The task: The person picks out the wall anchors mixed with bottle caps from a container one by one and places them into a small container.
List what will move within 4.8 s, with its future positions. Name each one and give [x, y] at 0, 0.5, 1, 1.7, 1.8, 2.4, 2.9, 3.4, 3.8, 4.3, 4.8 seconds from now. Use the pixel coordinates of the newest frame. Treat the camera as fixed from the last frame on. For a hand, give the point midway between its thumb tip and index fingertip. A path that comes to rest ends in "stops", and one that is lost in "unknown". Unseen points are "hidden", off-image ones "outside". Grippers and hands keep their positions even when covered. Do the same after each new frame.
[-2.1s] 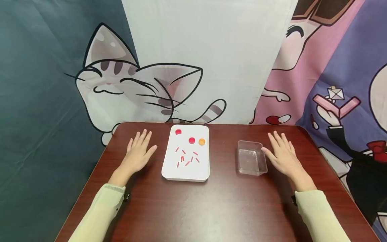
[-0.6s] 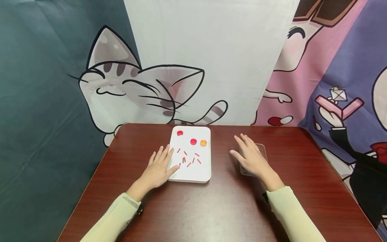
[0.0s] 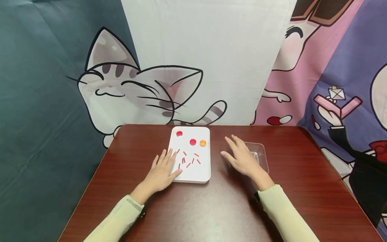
right hand: [224, 146] [216, 147] [210, 149] [198, 155] [197, 156] [194, 161] stops

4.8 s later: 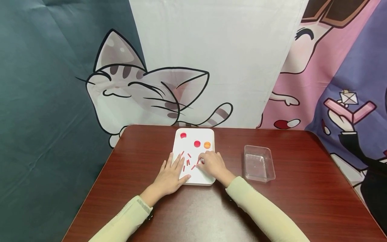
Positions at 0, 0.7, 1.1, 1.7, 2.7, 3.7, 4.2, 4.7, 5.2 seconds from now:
small red wall anchor: [198, 162] [198, 162] [200, 160] [205, 157] [220, 155] [240, 152] [247, 152] [254, 153] [257, 154]
right hand: [197, 165] [199, 164] [200, 161] [205, 159] [221, 157] [241, 155] [248, 154] [255, 155] [258, 156]

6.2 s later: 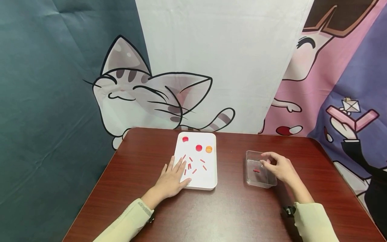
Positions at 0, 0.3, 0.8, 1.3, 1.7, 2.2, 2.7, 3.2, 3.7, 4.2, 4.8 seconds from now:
right hand: [262, 160] [260, 160] [250, 157] [242, 157] [237, 157] [230, 157] [223, 158] [218, 159] [212, 162] [209, 165] [207, 167]

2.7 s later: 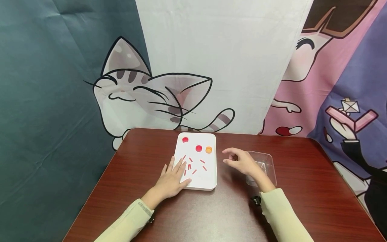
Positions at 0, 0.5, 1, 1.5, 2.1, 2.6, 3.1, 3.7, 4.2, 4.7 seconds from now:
right hand: [223, 158] [218, 160] [211, 162] [208, 165] [207, 168] [205, 170] stops

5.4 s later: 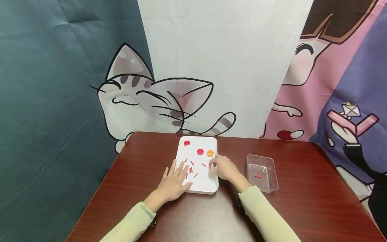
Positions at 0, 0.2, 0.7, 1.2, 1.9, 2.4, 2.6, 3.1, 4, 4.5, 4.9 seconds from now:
small red wall anchor: [210, 167] [211, 166] [215, 166] [219, 166] [228, 166] [232, 166] [235, 166] [241, 166] [252, 166] [256, 166] [257, 165]
right hand: [210, 169] [211, 168] [214, 168] [219, 169] [228, 169] [233, 169] [235, 169] [242, 168] [253, 170] [257, 169] [258, 168]

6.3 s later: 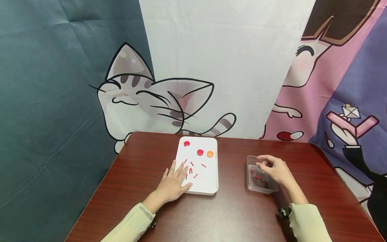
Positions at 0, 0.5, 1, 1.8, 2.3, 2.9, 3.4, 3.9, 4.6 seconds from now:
right hand: [258, 163] [256, 163] [249, 162] [237, 162] [232, 162] [223, 162] [219, 164] [215, 165] [208, 168]

